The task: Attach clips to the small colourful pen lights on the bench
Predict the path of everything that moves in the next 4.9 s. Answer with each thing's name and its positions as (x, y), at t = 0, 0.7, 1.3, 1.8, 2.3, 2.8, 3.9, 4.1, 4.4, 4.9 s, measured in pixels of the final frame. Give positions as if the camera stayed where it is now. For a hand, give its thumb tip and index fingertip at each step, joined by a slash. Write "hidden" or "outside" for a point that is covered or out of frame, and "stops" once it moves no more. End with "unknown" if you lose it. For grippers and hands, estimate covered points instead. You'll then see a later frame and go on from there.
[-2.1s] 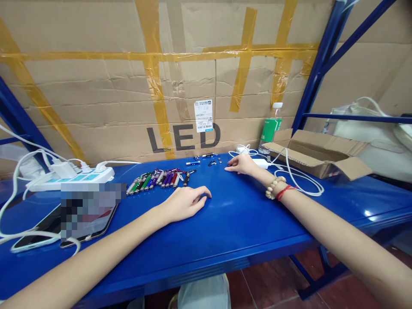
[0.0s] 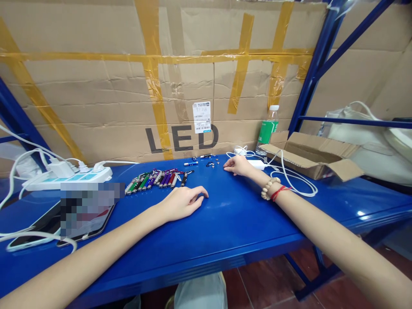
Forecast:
right hand: (225, 170)/(224, 169) (227, 169)/(222, 167) (232, 149)/(227, 145) unknown

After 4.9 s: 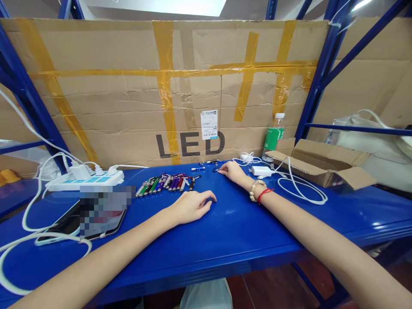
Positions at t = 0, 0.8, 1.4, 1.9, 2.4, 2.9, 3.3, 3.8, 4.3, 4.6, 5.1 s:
right hand: (219, 171)/(219, 172) (281, 134)/(280, 134) (220, 168)/(220, 155) (213, 168)/(215, 166) (215, 168)/(220, 168) (224, 161)/(222, 164) (222, 168)/(223, 167) (224, 168)/(227, 168) (227, 166)/(226, 168) (227, 166)/(223, 166) (224, 163)/(227, 165)

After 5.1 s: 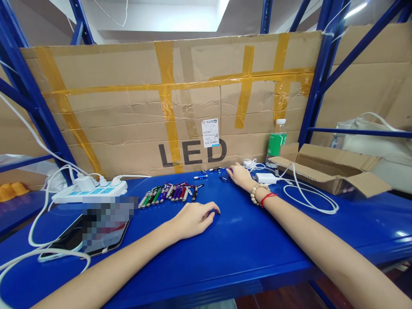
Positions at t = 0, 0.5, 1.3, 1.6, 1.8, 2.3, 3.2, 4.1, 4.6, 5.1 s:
black pen light: (214, 169) (214, 169) (214, 169) (214, 169) (214, 169) (214, 169) (214, 169) (215, 170) (264, 139) hidden
right hand: (227, 170)/(229, 172) (230, 175)/(230, 174) (226, 176)/(228, 174) (222, 177)/(224, 172) (225, 176)/(227, 174) (306, 152)/(311, 157) (212, 174)/(213, 166) (213, 171)/(217, 170) (262, 141)/(264, 138) (262, 143)/(266, 137)

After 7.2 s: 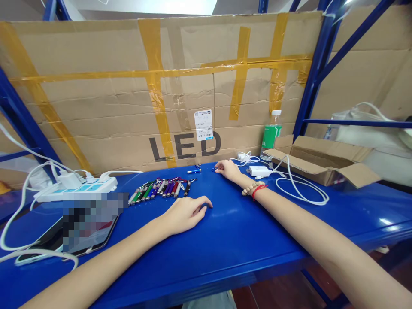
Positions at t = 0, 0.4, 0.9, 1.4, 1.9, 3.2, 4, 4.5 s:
small blue clip: (216, 170) (214, 166) (220, 171) (220, 171) (221, 171) (225, 173) stops
right hand: (215, 172)/(215, 168) (216, 166)/(216, 167) (220, 171)/(221, 172) (220, 176)/(220, 173) (220, 176)/(220, 172) (224, 173)/(224, 174) (224, 178)/(225, 174) (224, 178)/(225, 174)

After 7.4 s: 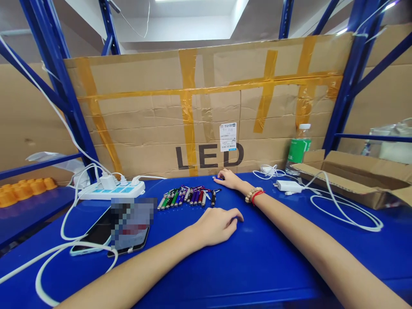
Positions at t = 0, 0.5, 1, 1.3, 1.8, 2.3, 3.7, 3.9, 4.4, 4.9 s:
blue pen light: (219, 178) (219, 179) (218, 178) (219, 179) (227, 171) (226, 179) (221, 178) stops
right hand: (214, 180)/(218, 179) (217, 178)/(221, 178) (220, 181)/(220, 176) (218, 180)/(222, 178) (225, 174)/(227, 180) (224, 182)/(224, 183) (223, 185)/(225, 182) stops

